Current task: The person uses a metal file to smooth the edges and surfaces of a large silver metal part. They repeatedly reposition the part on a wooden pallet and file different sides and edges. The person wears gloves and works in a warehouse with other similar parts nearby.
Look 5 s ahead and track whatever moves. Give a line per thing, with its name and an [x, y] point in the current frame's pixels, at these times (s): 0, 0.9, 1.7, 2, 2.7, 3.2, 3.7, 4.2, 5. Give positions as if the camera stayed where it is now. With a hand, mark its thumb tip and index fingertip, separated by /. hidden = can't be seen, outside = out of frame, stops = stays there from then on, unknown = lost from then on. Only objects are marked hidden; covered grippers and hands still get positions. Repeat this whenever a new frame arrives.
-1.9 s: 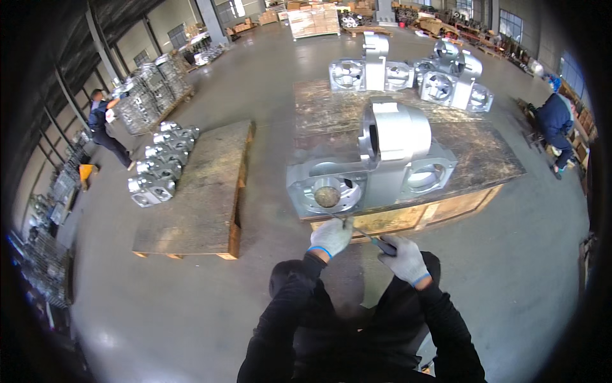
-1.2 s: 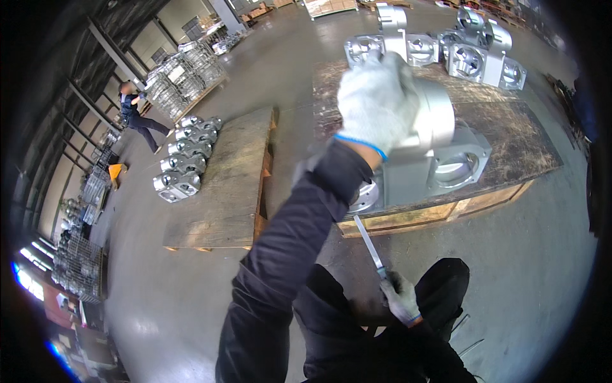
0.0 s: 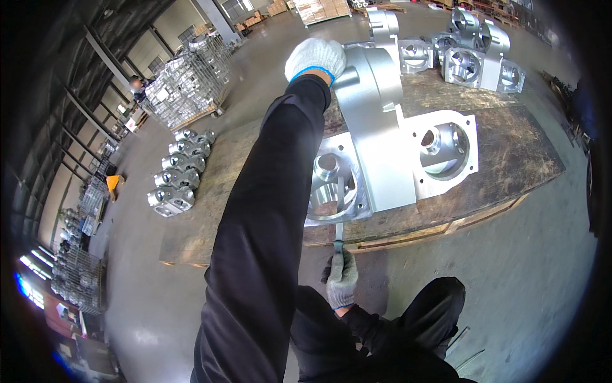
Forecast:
large silver metal casting: [382, 151] [380, 151] [375, 151] [377, 153] [371, 166] [362, 178] [361, 175] [359, 177] [345, 187]
metal file with green handle: [339, 225] [337, 225] [364, 267] [472, 213] [457, 233] [424, 238] [422, 236] [421, 240] [456, 238]
left hand: [327, 56]/[325, 57] [327, 54]/[323, 56] [320, 57]/[315, 61] [322, 56]/[318, 61] [301, 67]/[306, 68] [288, 108]/[296, 99] [289, 103]/[303, 96] [298, 91]/[299, 91] [244, 134]/[256, 130]
right hand: [336, 246]/[332, 249] [349, 234]/[346, 242] [376, 285]/[374, 288] [447, 250]/[457, 249] [428, 244]/[444, 243] [425, 255]/[439, 244] [423, 254]/[437, 243] [421, 255]/[436, 246] [448, 281]/[456, 256]

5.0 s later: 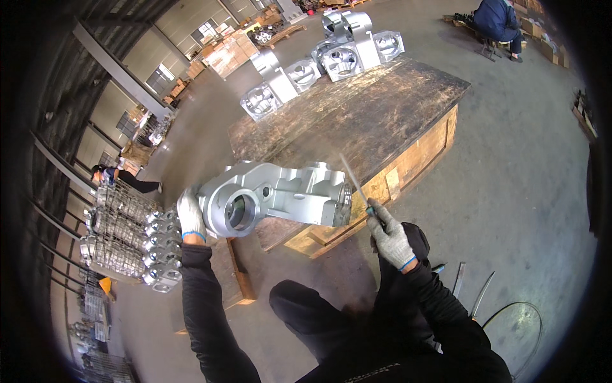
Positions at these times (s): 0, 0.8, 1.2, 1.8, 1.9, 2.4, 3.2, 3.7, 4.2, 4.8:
large silver metal casting: [271, 199] [267, 205] [266, 214] [265, 217] [266, 217] [267, 219] [264, 228] stops
metal file with green handle: [361, 193] [338, 175] [328, 175] [329, 192] [327, 183] [342, 205] [334, 195] [338, 200] [347, 208] [353, 198]
left hand: [191, 191]/[198, 186] [181, 232]/[190, 225] [194, 258]/[203, 251] [214, 271]/[219, 261] [218, 270]/[223, 262] [238, 269]/[230, 264] [237, 269]/[231, 265] [234, 270]/[226, 266] [240, 271]/[227, 268] [229, 272]/[227, 267]
right hand: [372, 226]/[373, 206] [358, 217]/[355, 194] [349, 221]/[346, 194] [351, 233]/[346, 209] [347, 228]/[344, 201] [354, 228]/[350, 205] [351, 221]/[347, 202] [365, 233]/[354, 208] [362, 235]/[352, 209] [388, 216]/[368, 199]

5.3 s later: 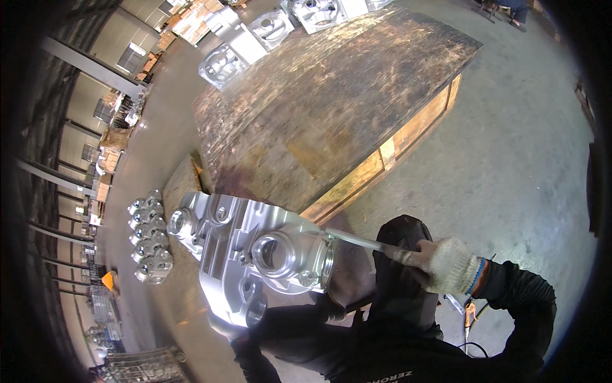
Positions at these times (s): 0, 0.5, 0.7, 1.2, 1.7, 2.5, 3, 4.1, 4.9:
large silver metal casting: [244, 251] [242, 250] [242, 252] [243, 251] [244, 250] [244, 243] [244, 242] [247, 236] [251, 235]
metal file with green handle: [371, 244] [372, 243] [374, 245] [360, 240] [366, 249] [356, 251] [335, 229] [334, 240] [332, 251]
left hand: [220, 305]/[216, 298] [219, 306]/[216, 299] [225, 303]/[217, 299] [228, 304]/[215, 300] [225, 303]/[216, 298] [222, 301]/[216, 294] [227, 299]/[219, 294] [217, 300]/[220, 289] [216, 298]/[222, 285]
right hand: [417, 274]/[390, 250] [415, 271]/[391, 249] [413, 271]/[391, 251] [406, 270]/[382, 248] [405, 280]/[383, 254] [376, 275]/[366, 251] [345, 271]/[344, 246] [349, 277]/[345, 251] [354, 286]/[346, 257]

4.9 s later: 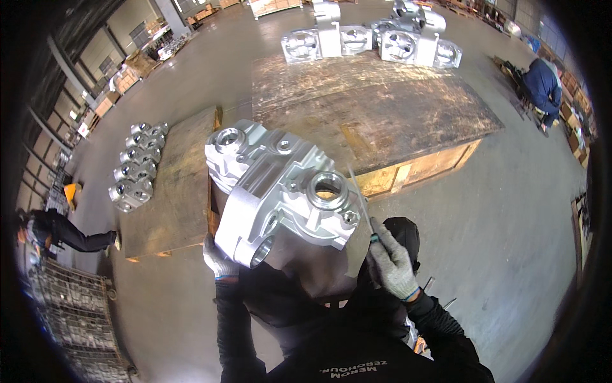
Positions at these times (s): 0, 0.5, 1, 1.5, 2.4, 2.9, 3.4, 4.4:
large silver metal casting: [273, 187] [280, 183] stops
metal file with green handle: [364, 211] [367, 217] [311, 172] [311, 177] [316, 165] [366, 197] [368, 202] [365, 206]
left hand: [208, 233]/[220, 223] [213, 234]/[221, 227] [217, 230]/[224, 235] [218, 230]/[226, 233] [218, 228]/[224, 228] stops
right hand: [372, 246]/[372, 220] [397, 254]/[389, 226] [345, 178]/[341, 165] [348, 185]/[332, 173] [349, 163]/[341, 150] [401, 186]/[404, 179] [407, 194]/[408, 189] [406, 200]/[400, 196]

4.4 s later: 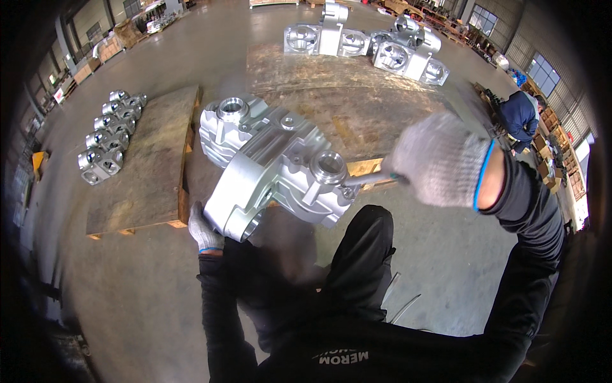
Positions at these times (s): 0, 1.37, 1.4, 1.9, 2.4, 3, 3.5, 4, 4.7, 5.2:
metal file with green handle: [375, 177] [254, 105] [252, 106] [234, 62] [241, 85] [223, 96] [219, 100] [206, 103] [211, 99] [203, 105]
left hand: [196, 202]/[204, 198] [203, 203]/[210, 212] [203, 203]/[210, 212] [205, 204]/[212, 213] [210, 209]/[220, 217] [211, 208]/[219, 218] [214, 208]/[219, 218] [214, 207]/[221, 217] [214, 205]/[221, 215] [216, 203]/[225, 214]
right hand: [411, 174]/[405, 171] [277, 85]/[271, 83] [274, 84]/[268, 84] [264, 67]/[253, 54] [245, 74]/[251, 72] [221, 83]/[234, 82] [218, 96]/[228, 94] [211, 101]/[218, 99] [215, 98]/[221, 96] [219, 100]/[219, 100]

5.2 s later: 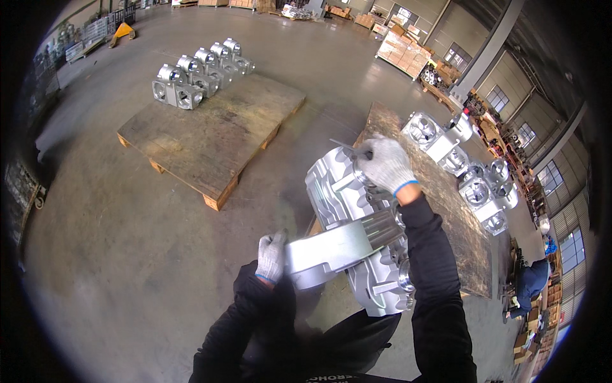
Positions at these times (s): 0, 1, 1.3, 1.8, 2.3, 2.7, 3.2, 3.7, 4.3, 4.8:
large silver metal casting: [357, 237] [358, 238] [359, 239] [358, 240] [355, 242] [353, 240] [351, 239] [354, 232] [347, 231] [344, 231]
metal file with green handle: [348, 146] [332, 149] [330, 155] [322, 158] [317, 162] [308, 166] [330, 146] [352, 127] [364, 149] [372, 166]
left hand: [282, 229]/[282, 243] [286, 230]/[288, 244] [286, 230]/[286, 245] [286, 231]/[286, 244] [287, 231]/[287, 246] [288, 229]/[289, 248] [283, 229]/[283, 245] [276, 234]/[277, 234] [265, 231]/[268, 238] [267, 234]/[268, 230]
right hand: [367, 157]/[364, 154] [344, 156]/[347, 157] [343, 164]/[343, 159] [335, 166]/[332, 162] [328, 174]/[325, 163] [317, 172]/[319, 167] [301, 171]/[302, 171] [360, 145]/[362, 144] [383, 147]/[385, 146] [387, 160]/[390, 163]

